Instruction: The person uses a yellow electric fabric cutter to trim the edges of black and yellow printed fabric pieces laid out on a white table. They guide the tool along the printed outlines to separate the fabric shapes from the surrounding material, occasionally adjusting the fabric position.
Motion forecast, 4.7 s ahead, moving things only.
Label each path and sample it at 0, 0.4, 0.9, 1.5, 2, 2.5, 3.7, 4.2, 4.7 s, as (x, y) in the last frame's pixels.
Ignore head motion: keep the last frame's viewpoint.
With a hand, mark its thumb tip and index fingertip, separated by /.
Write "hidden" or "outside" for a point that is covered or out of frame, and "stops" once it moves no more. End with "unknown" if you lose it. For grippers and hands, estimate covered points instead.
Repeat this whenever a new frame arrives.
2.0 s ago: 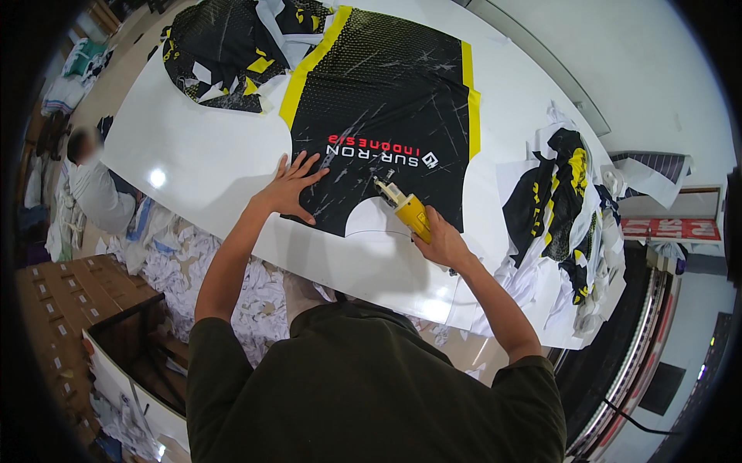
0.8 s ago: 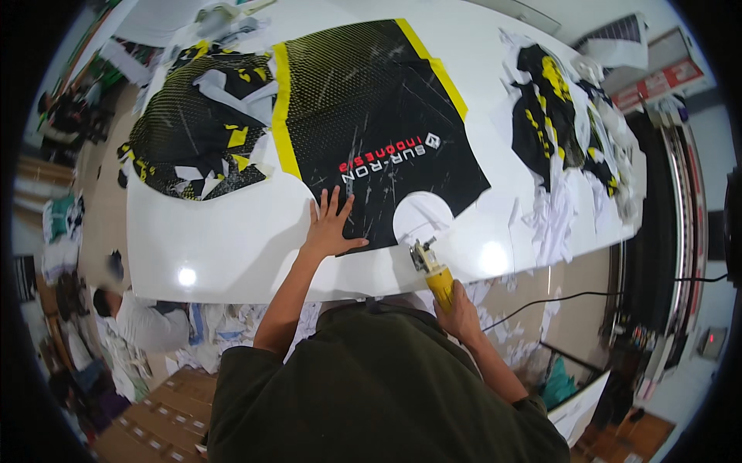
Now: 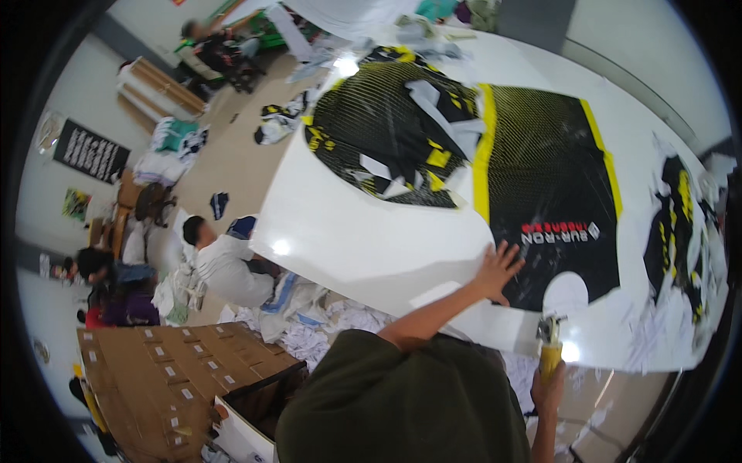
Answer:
yellow electric fabric cutter: (550, 351) (550, 343) (551, 344) (553, 332) (553, 318) (558, 303) (571, 366) (610, 349) (642, 358)
black and yellow SUR-RON jersey panel: (548, 191) (548, 191) (548, 191) (548, 191) (548, 191) (548, 191) (532, 207) (528, 159) (419, 118)
right hand: (538, 374)/(558, 360) (538, 365)/(556, 355) (538, 365)/(560, 355) (542, 354)/(561, 345) (539, 338)/(557, 335) (542, 321)/(560, 324) (556, 377)/(561, 378) (597, 360)/(601, 358) (626, 363)/(627, 364)

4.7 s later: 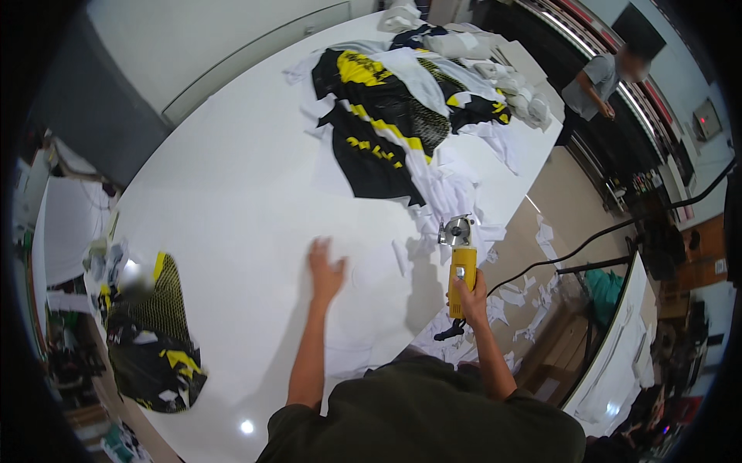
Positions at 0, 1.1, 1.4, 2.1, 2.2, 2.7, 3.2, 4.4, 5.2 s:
yellow electric fabric cutter: (463, 264) (463, 186) (457, 173) (456, 182) (456, 182) (456, 182) (456, 182) (455, 173) (437, 238)
ebike land jersey body panel with round yellow logo: (383, 93) (322, 136) (319, 138) (319, 287) (332, 339) (284, 148) (304, 127) (312, 167) (312, 167)
black ebike land sleeve panel: (371, 160) (237, 239) (234, 241) (254, 377) (250, 437) (148, 307) (147, 246) (197, 236) (197, 236)
left hand: (340, 260)/(323, 242) (214, 255)/(196, 245) (336, 289)/(327, 281) outside outside unknown
right hand: (457, 280)/(464, 271) (459, 194)/(463, 198) (454, 182)/(470, 185) (436, 277)/(424, 268) (462, 249)/(458, 233) outside (467, 90)/(460, 73) (461, 172)/(475, 178) (442, 251)/(438, 245)

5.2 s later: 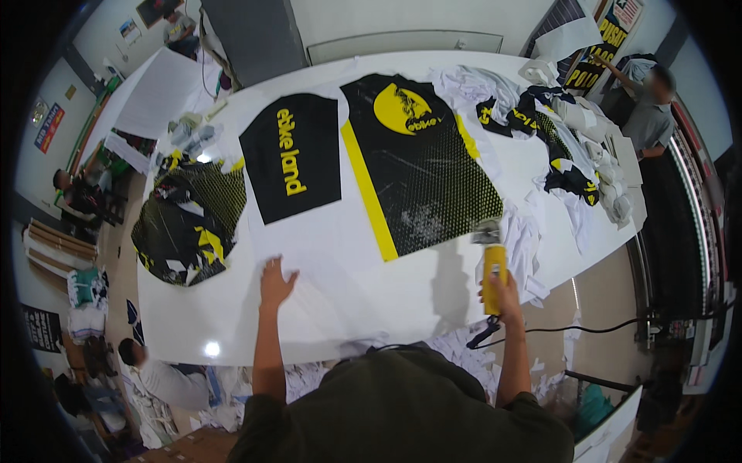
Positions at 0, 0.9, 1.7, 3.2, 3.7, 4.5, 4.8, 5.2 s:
yellow electric fabric cutter: (494, 264) (405, 283) (385, 230) (348, 129) (366, 147) (501, 221) (431, 243) (454, 218)
black ebike land sleeve panel: (292, 156) (292, 156) (292, 156) (292, 156) (292, 156) (311, 237) stops
left hand: (300, 279)/(285, 263) (307, 288)/(281, 256) (309, 293)/(282, 260) unknown
right hand: (492, 276)/(490, 272) (405, 305)/(423, 290) (387, 251)/(403, 238) (350, 144)/(367, 134) (369, 160)/(384, 152) (492, 236)/(505, 231) (429, 263)/(447, 253) (445, 230)/(462, 228)

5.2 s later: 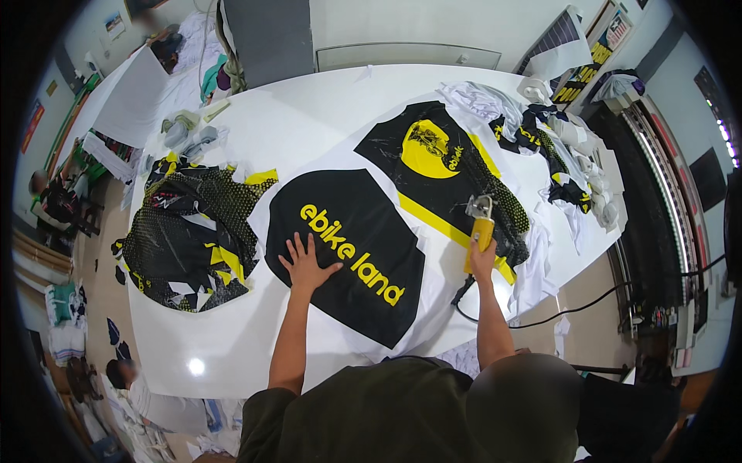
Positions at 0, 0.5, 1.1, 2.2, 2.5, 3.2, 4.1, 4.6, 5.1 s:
yellow electric fabric cutter: (481, 229) (489, 260) (421, 243) (419, 219) (418, 211) (409, 189) (389, 166) (378, 158) (357, 142)
left hand: (343, 268)/(308, 234) (386, 283)/(363, 241) (353, 281)/(360, 248) (353, 279)/(360, 248) (349, 278)/(359, 248) (352, 285)/(356, 247) (351, 288)/(354, 249) (352, 289)/(355, 250) (349, 292)/(344, 252)
right hand: (474, 241)/(485, 238) (479, 270)/(490, 269) (417, 262)/(435, 255) (414, 238)/(432, 231) (415, 231)/(432, 223) (414, 210)/(426, 193) (399, 183)/(405, 166) (389, 174)/(395, 158) (365, 155)/(373, 142)

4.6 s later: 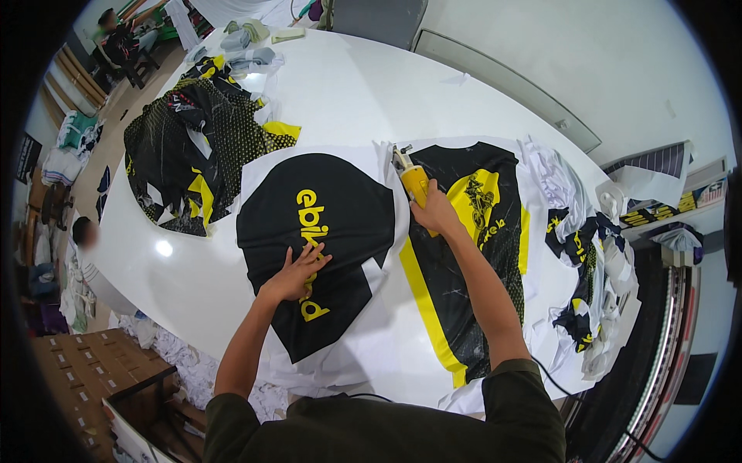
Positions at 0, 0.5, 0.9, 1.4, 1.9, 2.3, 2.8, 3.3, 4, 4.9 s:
yellow electric fabric cutter: (413, 178) (402, 147) (503, 220) (547, 372) (495, 357) (444, 374) (391, 388) (366, 398) (352, 393) (319, 386)
ebike land jersey body panel with round yellow logo: (470, 249) (470, 249) (470, 249) (423, 213) (379, 177) (345, 188) (335, 194) (342, 181) (336, 174) (337, 202)
black ebike land sleeve panel: (314, 247) (314, 247) (240, 290) (246, 294) (246, 294) (236, 297) (209, 279) stops
left hand: (304, 294)/(330, 258) (300, 294)/(318, 254) (308, 248)/(291, 226) (378, 131)/(369, 110) (315, 268)/(311, 216) (315, 337)/(319, 315) (309, 313)/(315, 294) (353, 279)/(367, 258) (356, 253)/(357, 226) (318, 320)/(334, 280)
right hand: (414, 203)/(431, 188) (400, 167)/(420, 157) (497, 229)/(500, 226) (540, 378)/(543, 376) (487, 368)/(491, 362) (433, 387)/(443, 379) (374, 401)/(394, 396) (346, 409)/(371, 407) (333, 405)/(362, 404) (301, 398)/(329, 399)

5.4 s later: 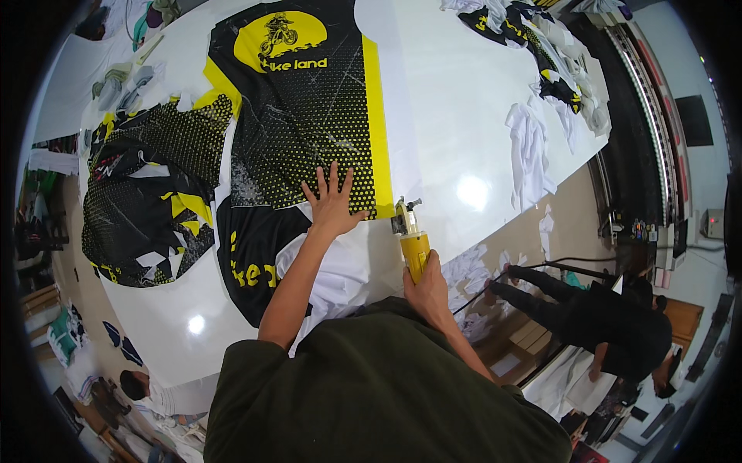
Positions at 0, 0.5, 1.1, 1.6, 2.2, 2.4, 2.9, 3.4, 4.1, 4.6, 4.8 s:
yellow electric fabric cutter: (414, 244) (413, 216) (407, 149) (401, 101) (395, 55) (392, 44) (416, 69) (407, 66) (397, 59) (388, 50) (386, 43)
left hand: (364, 215)/(348, 170) (367, 216)/(351, 170) (369, 215)/(352, 171) (368, 217)/(351, 171) (368, 220)/(350, 174) (367, 222)/(350, 175) (356, 246)/(335, 193) (353, 254)/(334, 198) (356, 253)/(337, 199) (365, 250)/(342, 197) (369, 250)/(345, 197)
right hand: (408, 270)/(428, 254) (407, 240)/(426, 229) (404, 174)/(423, 165) (397, 122)/(417, 113) (390, 73)/(409, 65) (389, 60)/(406, 51) (427, 88)/(434, 74) (421, 85)/(425, 69) (409, 78)/(416, 62) (390, 67)/(405, 53) (383, 59)/(402, 47)

